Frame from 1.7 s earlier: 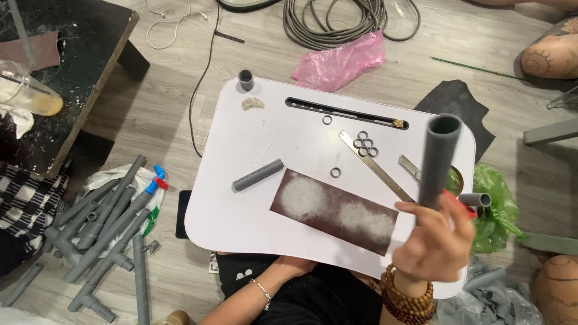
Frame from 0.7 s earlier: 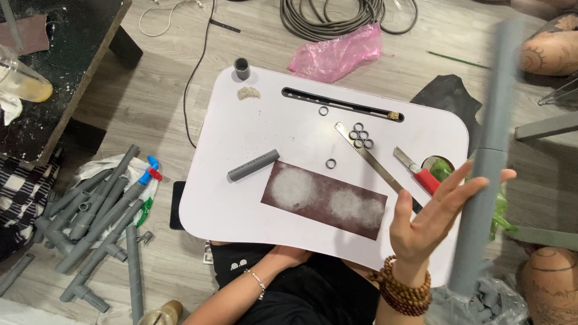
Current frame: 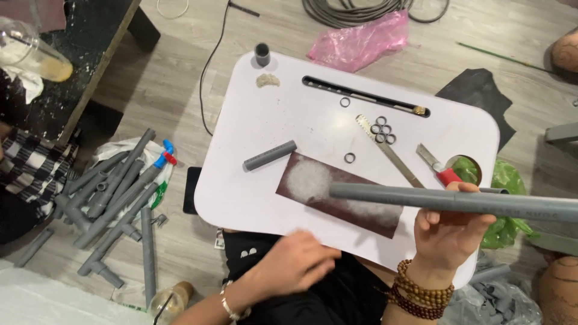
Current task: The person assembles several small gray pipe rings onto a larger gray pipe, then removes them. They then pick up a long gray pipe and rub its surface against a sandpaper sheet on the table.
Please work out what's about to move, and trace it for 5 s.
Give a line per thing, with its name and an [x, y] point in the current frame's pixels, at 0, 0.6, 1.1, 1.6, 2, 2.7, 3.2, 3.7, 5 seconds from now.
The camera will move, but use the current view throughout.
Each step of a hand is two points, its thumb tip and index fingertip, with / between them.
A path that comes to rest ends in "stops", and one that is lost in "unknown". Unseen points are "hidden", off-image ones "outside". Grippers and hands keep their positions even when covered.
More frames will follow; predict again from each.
long gray pipe: [468, 202] [454, 209] [448, 203] [497, 192] [449, 172] [446, 186] [489, 256] [576, 181] [413, 209]
left hand: [333, 263]/[337, 253] [322, 220]/[323, 204] [321, 219]/[323, 205] [319, 212]/[322, 204] [315, 215]/[323, 209] [313, 220]/[321, 216] stops
right hand: [492, 219]/[464, 184] [441, 191]/[421, 166] [467, 200]/[428, 196] [447, 177]/[536, 180] [413, 190]/[412, 171] [540, 213]/[534, 145] [509, 302]/[505, 230] [452, 207]/[569, 236] [420, 218]/[392, 202]

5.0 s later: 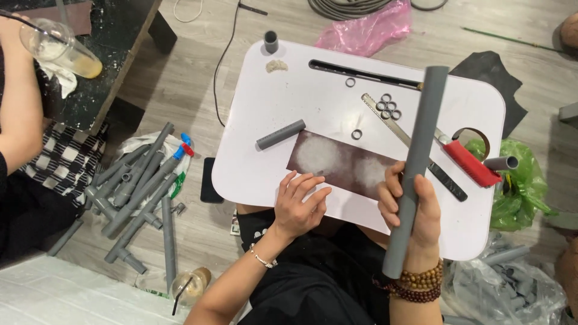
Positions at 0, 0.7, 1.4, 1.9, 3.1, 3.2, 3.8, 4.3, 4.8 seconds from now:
long gray pipe: [415, 172] [454, 181] [447, 176] [425, 199] [479, 172] [446, 189] [519, 170] [498, 190] [469, 190]
left hand: [323, 195]/[331, 190] [338, 205]/[337, 188] [343, 209]/[336, 186] [341, 206]/[336, 186] stops
right hand: [421, 178]/[395, 168] [448, 175]/[438, 155] [466, 189]/[452, 154] [391, 188]/[392, 157] [442, 184]/[477, 164] [433, 185]/[435, 170] [497, 233]/[551, 203] outside [411, 179]/[468, 177]

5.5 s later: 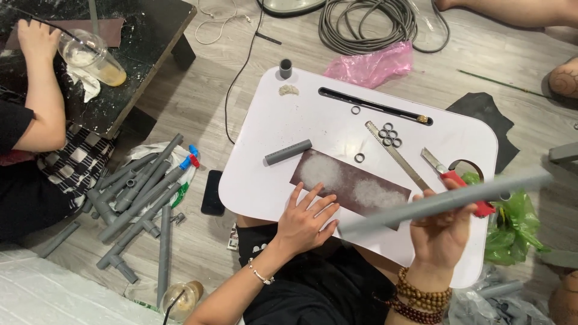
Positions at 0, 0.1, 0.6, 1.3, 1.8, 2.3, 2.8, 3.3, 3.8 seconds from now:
long gray pipe: [444, 202] [442, 217] [411, 204] [429, 193] [449, 174] [413, 210] [381, 208] [388, 194] [443, 221]
left hand: [339, 219]/[337, 206] [338, 219]/[338, 205] [339, 217]/[339, 205] [339, 217]/[338, 205] [338, 218]/[339, 205] [339, 217]/[339, 204] [340, 242]/[349, 206] [359, 236]/[362, 205] [322, 208]/[322, 192]
right hand: [473, 205]/[452, 177] [453, 193]/[439, 182] [422, 194]/[399, 184] [425, 204]/[459, 189] [417, 208]/[407, 203] [520, 234]/[522, 177] [446, 223]/[464, 167] [443, 203]/[413, 166] [513, 248]/[459, 219]

